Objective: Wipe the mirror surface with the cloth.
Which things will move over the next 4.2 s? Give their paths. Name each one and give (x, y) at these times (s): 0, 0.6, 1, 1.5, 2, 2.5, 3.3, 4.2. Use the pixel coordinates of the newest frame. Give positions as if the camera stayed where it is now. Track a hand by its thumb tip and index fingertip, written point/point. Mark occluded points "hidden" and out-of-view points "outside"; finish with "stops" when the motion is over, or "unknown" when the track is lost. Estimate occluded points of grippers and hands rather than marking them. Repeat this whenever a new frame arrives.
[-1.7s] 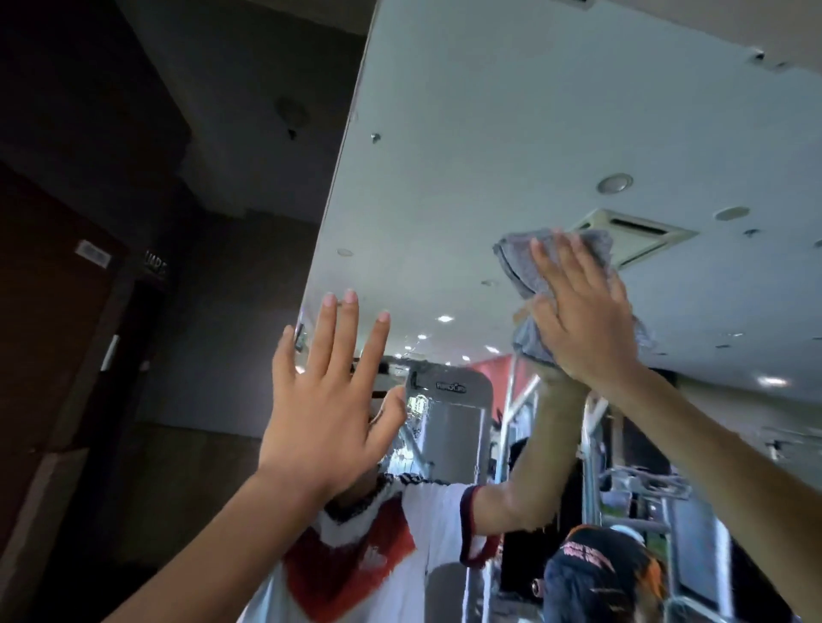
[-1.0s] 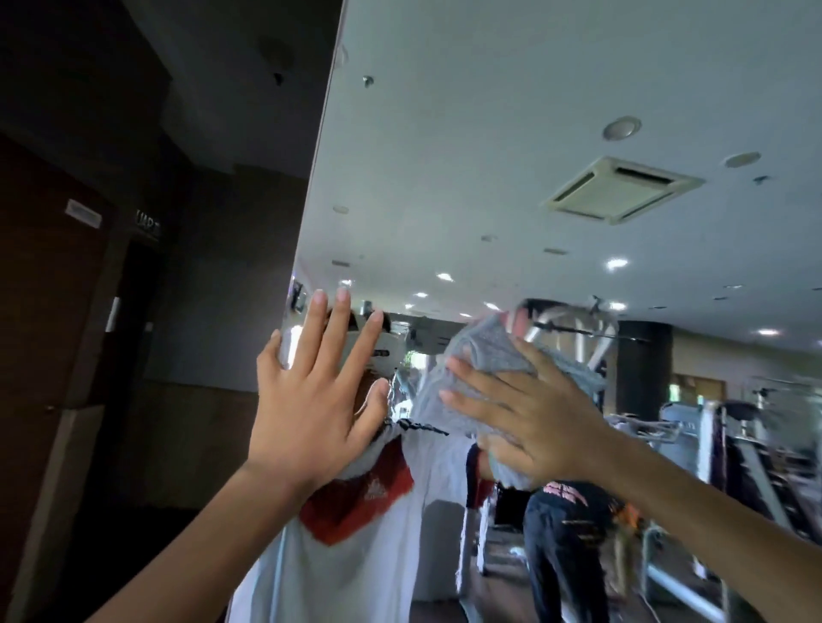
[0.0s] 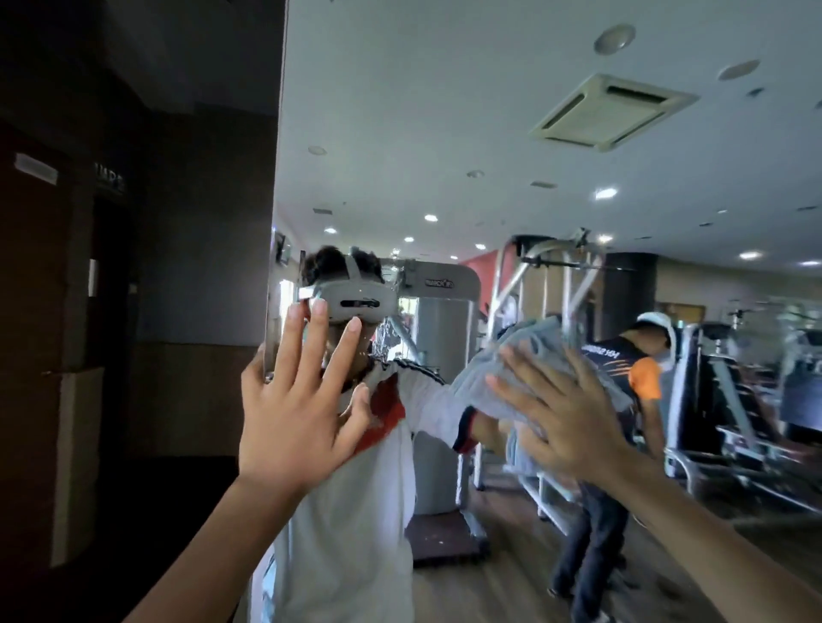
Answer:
grey cleaning cloth: (539, 388) (547, 357) (537, 401) (530, 436) (514, 465) (482, 542) (503, 568) (493, 609)
left hand: (356, 377)/(342, 315) (357, 385)/(343, 324) (351, 388)/(337, 328) (339, 427)/(325, 373) (328, 466)/(315, 411) (317, 521)/(311, 463) (323, 593)/(320, 531) (317, 599)/(317, 539)
right hand: (515, 410)/(482, 362) (522, 357)/(542, 302) (508, 399)/(525, 346) (506, 433)/(526, 380) (486, 457)/(507, 408) (449, 555)/(444, 502) (476, 565)/(497, 513) (464, 611)/(486, 554)

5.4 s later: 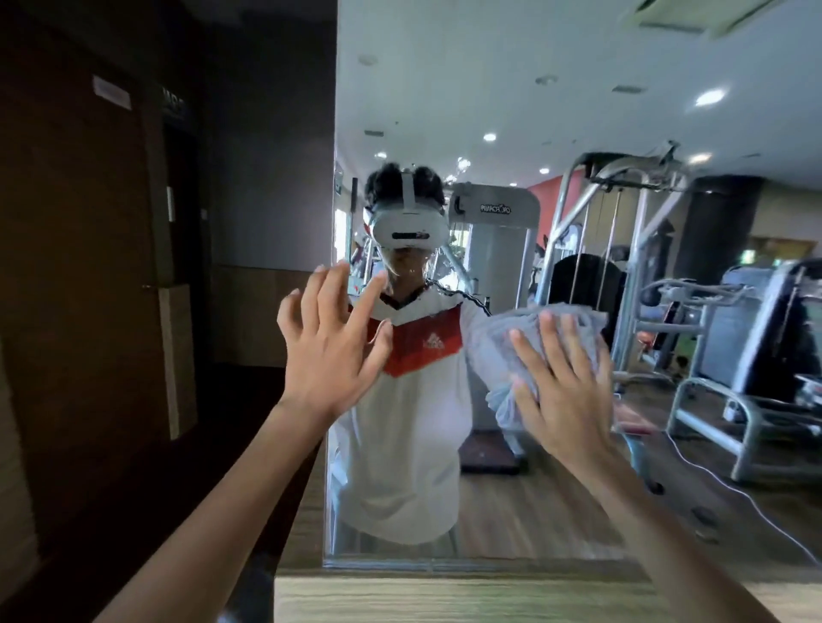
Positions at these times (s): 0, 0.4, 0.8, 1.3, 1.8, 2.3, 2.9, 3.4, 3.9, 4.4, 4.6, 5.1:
grey cleaning cloth: (533, 360) (539, 272) (536, 207) (589, 173) (606, 56) outside outside (439, 48) (432, 219) (401, 255) (438, 155) (484, 178)
left hand: (381, 319)/(371, 274) (391, 261)/(376, 210) (396, 166)/(381, 107) (398, 157)/(375, 94) (386, 160)/(359, 97) (375, 151)/(332, 126) (356, 145)/(334, 138) (342, 194)/(336, 173) (337, 243)/(335, 227) (327, 300)/(349, 314) (320, 324)/(346, 337) (322, 350)/(348, 354)
right hand: (518, 368)/(521, 319) (519, 290)/(514, 237) (515, 230)/(500, 175) (563, 188)/(555, 127) (576, 56)/outside outside outside (399, 72)/outside (419, 250)/(376, 204) (395, 286)/(343, 265) (414, 178)/(386, 115) (456, 187)/(453, 115)

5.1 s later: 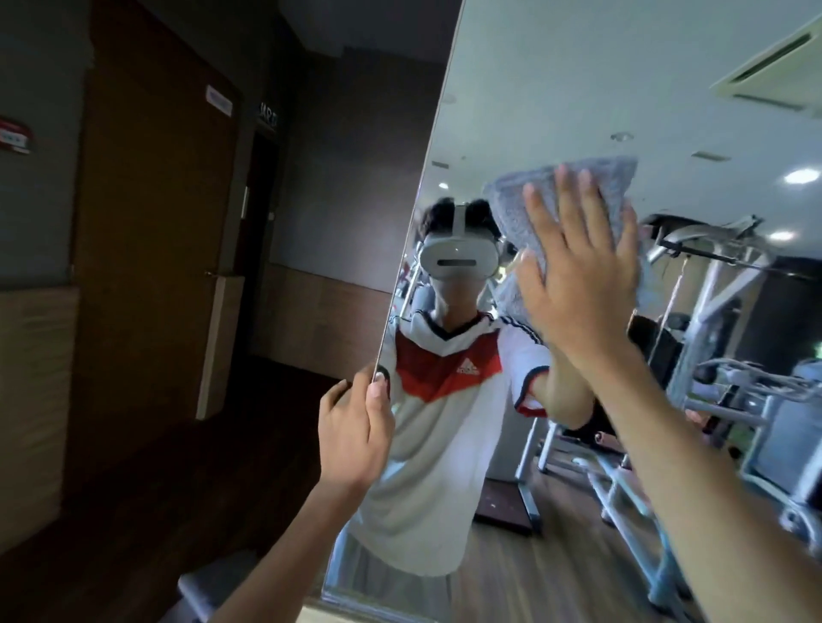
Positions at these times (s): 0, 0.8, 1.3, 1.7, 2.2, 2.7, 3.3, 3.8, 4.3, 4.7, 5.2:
grey cleaning cloth: (565, 238) (489, 348) (531, 388) (522, 435) (436, 463) (428, 498) (376, 563) (514, 619) (381, 588) (495, 621) outside
left hand: (366, 379)/(389, 386) (359, 382)/(380, 404) (349, 447)/(369, 482) (335, 470)/(356, 521) (343, 530)/(350, 534) outside/(326, 543) outside/(322, 562) outside/(319, 578) outside/(310, 591) (345, 621)/(302, 591) outside
right hand: (533, 242)/(544, 172) (461, 359)/(457, 302) (509, 399)/(502, 344) (494, 439)/(501, 391) (409, 473)/(408, 423) (418, 529)/(391, 477) (360, 603)/(335, 555) outside/(464, 619) outside/(343, 593) outside outside

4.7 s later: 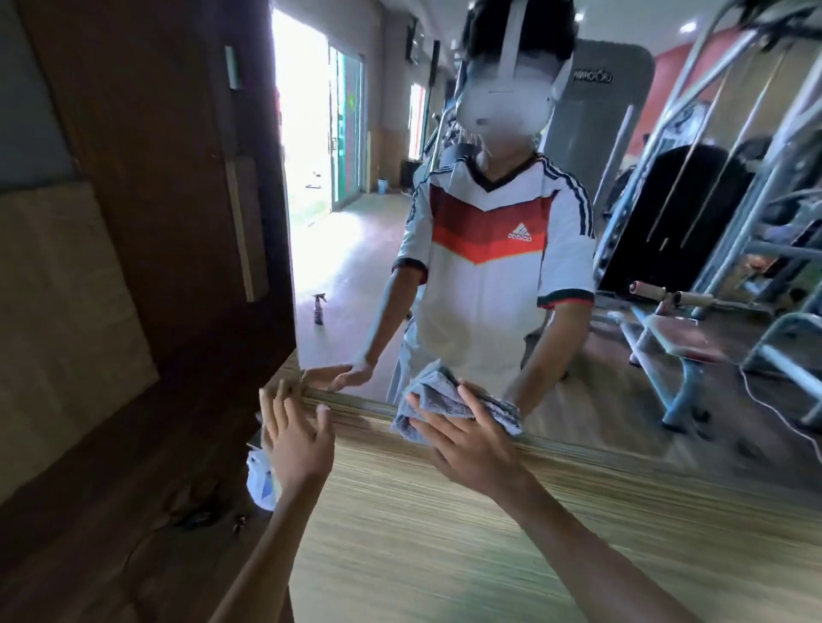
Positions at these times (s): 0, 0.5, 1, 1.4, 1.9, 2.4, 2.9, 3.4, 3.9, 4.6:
grey cleaning cloth: (450, 403) (647, 448) (484, 413) (582, 434) (556, 431) (631, 443) (804, 480) (760, 473) outside (818, 491)
left hand: (320, 405)/(291, 390) (386, 420)/(339, 415) (386, 417)/(337, 408) (385, 421)/(337, 402) (394, 416)/(346, 404) (480, 442)/(456, 435) (582, 453)/(524, 441) (584, 463)/(546, 447) (593, 464)/(546, 448) (733, 484)/(648, 461)
right hand: (432, 435)/(415, 410) (630, 475)/(608, 447) (481, 442)/(451, 416) (575, 463)/(546, 438) (551, 455)/(520, 427) (632, 471)/(598, 451) (793, 511)/(770, 476) (752, 507)/(727, 470) outside (797, 517)/(774, 488)

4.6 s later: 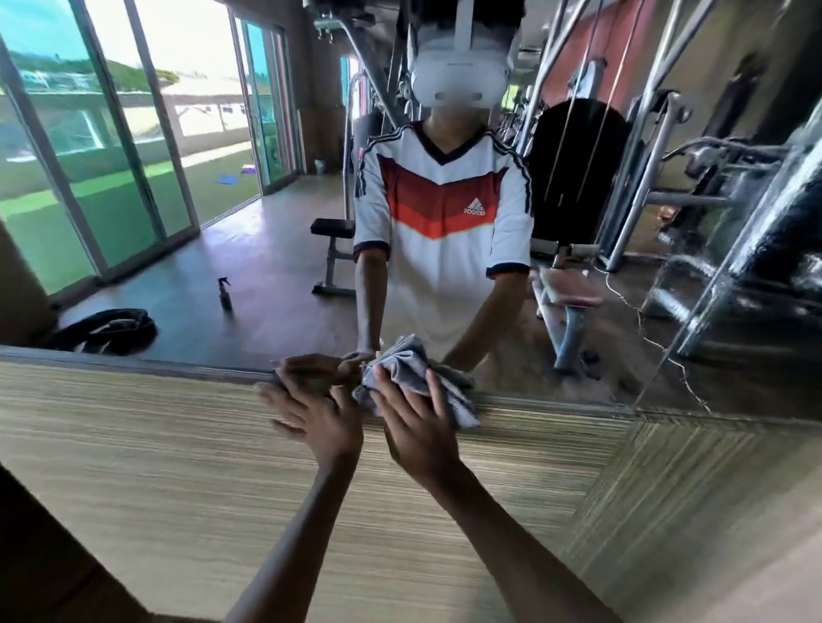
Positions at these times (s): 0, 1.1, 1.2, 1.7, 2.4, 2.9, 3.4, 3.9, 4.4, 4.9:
grey cleaning cloth: (414, 382) (651, 324) (620, 342) (583, 353) (665, 296) (693, 256) (697, 244) (701, 225) (726, 165) (755, 116)
left hand: (333, 383)/(281, 374) (537, 323)/(521, 272) (538, 307)/(521, 258) (539, 314)/(533, 262) (531, 314)/(527, 266) (532, 316)/(529, 268) (532, 314)/(530, 268) (527, 311)/(528, 268) (574, 213)/(567, 152) (572, 192)/(574, 124)
right hand: (390, 405)/(375, 383) (613, 332)/(648, 292) (578, 352)/(603, 311) (547, 373)/(556, 332) (614, 307)/(658, 265) (639, 267)/(686, 221) (648, 253)/(704, 210) (645, 236)/(709, 191) (676, 184)/(739, 119) (692, 128)/(766, 51)

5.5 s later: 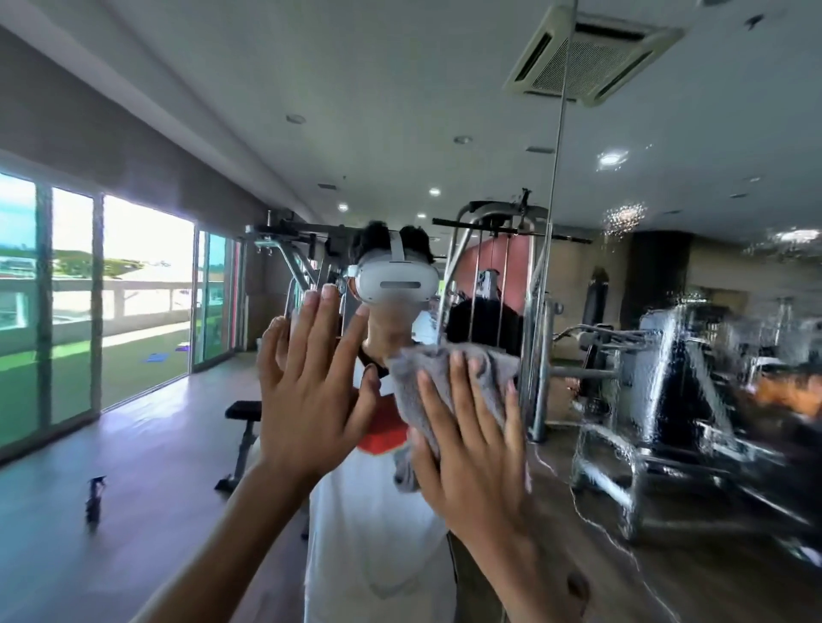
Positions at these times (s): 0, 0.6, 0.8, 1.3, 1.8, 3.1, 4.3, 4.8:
grey cleaning cloth: (456, 405) (516, 372) (476, 271) (473, 290) (454, 302) (476, 196) (484, 161) (506, 56)
left hand: (366, 361)/(351, 303) (363, 349)/(355, 300) (360, 288)/(345, 232) (360, 293)/(354, 232) (360, 297)/(353, 233) (354, 330)/(335, 263) (348, 127)/(341, 54) outside
right hand: (422, 422)/(432, 363) (482, 388)/(507, 330) (434, 285)/(460, 224) (433, 303)/(454, 243) (417, 313)/(430, 252) (413, 189)/(456, 129) (453, 162)/(464, 116) (479, 54)/outside

